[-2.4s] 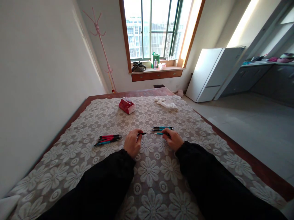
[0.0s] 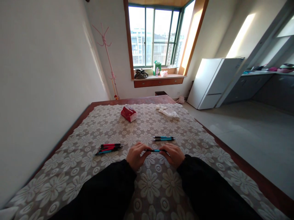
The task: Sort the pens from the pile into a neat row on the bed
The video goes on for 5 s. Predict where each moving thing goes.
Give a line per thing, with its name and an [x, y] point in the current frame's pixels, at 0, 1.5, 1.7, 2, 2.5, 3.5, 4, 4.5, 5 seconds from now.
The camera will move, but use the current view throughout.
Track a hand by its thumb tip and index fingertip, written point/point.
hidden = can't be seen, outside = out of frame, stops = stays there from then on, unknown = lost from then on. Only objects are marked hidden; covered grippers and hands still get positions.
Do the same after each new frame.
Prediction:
blue pen: [157, 150] [156, 150] [155, 150] [156, 151] [156, 146] [156, 146] [158, 147] [161, 142] [164, 140]
red pen: [109, 149] [109, 149] [109, 149] [109, 149] [109, 149] [109, 149] [109, 149] [109, 149] [121, 148]
left hand: [151, 152]/[152, 151] [149, 149]/[148, 149] [150, 152]/[149, 145] [149, 149]/[148, 152] [146, 143]/[145, 150] [147, 145]/[144, 152] [147, 147]/[148, 152] [147, 147]/[146, 148] [114, 148]/[116, 146]
right hand: [160, 151]/[160, 151] [161, 150]/[161, 150] [161, 151]/[161, 150] [160, 151]/[162, 151] [163, 146]/[163, 147] [164, 143]/[162, 144] [164, 144]/[163, 145] [169, 142]/[168, 141] [172, 140]/[173, 140]

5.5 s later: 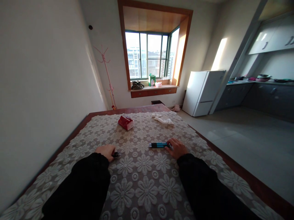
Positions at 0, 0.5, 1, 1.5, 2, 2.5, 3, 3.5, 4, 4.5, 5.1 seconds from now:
red pen: [131, 154] [147, 151] [149, 154] [150, 157] [149, 156] [150, 156] [150, 156] [150, 156] [153, 154] [163, 152] [161, 155]
black pen grip section: hidden hidden hidden hidden hidden hidden hidden hidden [142, 156] [142, 158] [135, 155]
left hand: [111, 157]/[112, 156] [145, 152]/[140, 150] [145, 153]/[141, 154] [142, 159]/[141, 161] [143, 159]/[143, 156] [142, 157]/[143, 155] [142, 158]/[143, 154] [142, 158]/[143, 158] [139, 153]/[140, 156] [138, 154]/[141, 155] [132, 151]/[134, 152]
right hand: [167, 147]/[167, 145] [157, 158]/[155, 151] [158, 155]/[158, 157] [159, 154]/[161, 160] [158, 154]/[161, 159] [159, 154]/[161, 158] [159, 154]/[161, 158] [159, 154]/[161, 158] [160, 152]/[159, 153] [169, 151]/[167, 152] [167, 154]/[166, 155]

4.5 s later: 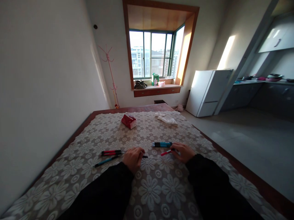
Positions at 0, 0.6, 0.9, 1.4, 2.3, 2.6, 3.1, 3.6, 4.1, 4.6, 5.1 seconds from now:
red pen: [167, 152] [165, 155] [163, 154] [161, 151] [161, 150] [160, 152] [163, 156] stops
black pen grip section: [145, 156] [139, 154] [144, 153] [143, 158] [141, 158] [143, 154] [146, 155] stops
left hand: [141, 153]/[144, 154] [135, 149]/[137, 150] [140, 150]/[141, 150] [141, 161]/[145, 159] [140, 163]/[145, 156] [139, 157]/[145, 155] [141, 161]/[146, 160] [145, 160]/[146, 160] stops
right hand: [172, 151]/[171, 152] [170, 154]/[170, 155] [169, 153]/[168, 153] [164, 156]/[163, 155] [161, 163]/[161, 162] [163, 155]/[157, 153] [162, 155]/[160, 155] [161, 158]/[160, 157] [164, 160]/[163, 159] stops

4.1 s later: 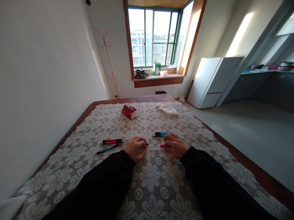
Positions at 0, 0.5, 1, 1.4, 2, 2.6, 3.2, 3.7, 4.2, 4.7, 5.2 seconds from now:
right hand: [164, 149]/[163, 147] [163, 149]/[163, 148] [163, 149]/[163, 148] [160, 150]/[161, 150] [159, 148]/[157, 148] [161, 143]/[160, 144] [159, 147]/[157, 146] [161, 146]/[158, 143] [162, 144]/[162, 145] [162, 143]/[159, 144] [160, 145]/[160, 145]

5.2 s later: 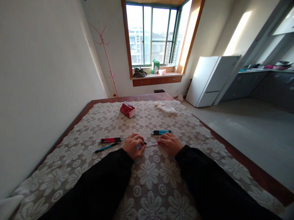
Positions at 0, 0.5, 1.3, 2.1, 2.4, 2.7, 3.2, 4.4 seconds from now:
red pen: [159, 144] [158, 145] [159, 143] [155, 146] [156, 147] [159, 145] [159, 145] [155, 148]
left hand: [144, 146]/[144, 147] [146, 146]/[146, 146] [145, 144]/[145, 141] [148, 147]/[147, 147] [148, 146]/[148, 139] [142, 143]/[145, 141] [144, 146]/[147, 144] [149, 149]/[150, 147]
right hand: [158, 143]/[158, 143] [157, 145]/[156, 146] [158, 143]/[156, 143] [154, 149]/[151, 148] [154, 147]/[153, 148] [157, 145]/[156, 146] [157, 145]/[156, 146] [154, 148]/[153, 147]

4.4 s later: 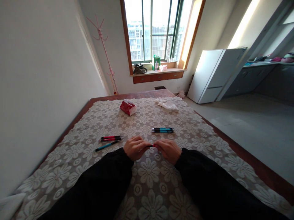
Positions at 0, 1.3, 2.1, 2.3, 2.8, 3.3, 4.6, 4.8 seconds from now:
red pen: [156, 145] [154, 143] [155, 141] [155, 142] [155, 141] [164, 133] stops
blue pen: [107, 145] [107, 145] [107, 145] [107, 145] [107, 145] [107, 145] [129, 148] [152, 138]
left hand: [149, 147]/[151, 145] [148, 144]/[150, 142] [147, 142]/[146, 144] [147, 142]/[146, 141] [146, 141]/[144, 143] [144, 140]/[144, 136] [133, 140]/[134, 136] [148, 140]/[143, 135]
right hand: [155, 146]/[153, 145] [157, 145]/[159, 145] [158, 141]/[160, 142] [158, 141]/[160, 143] [161, 141]/[163, 143] [172, 134]/[168, 131] [162, 140]/[162, 138] [155, 149]/[154, 141]

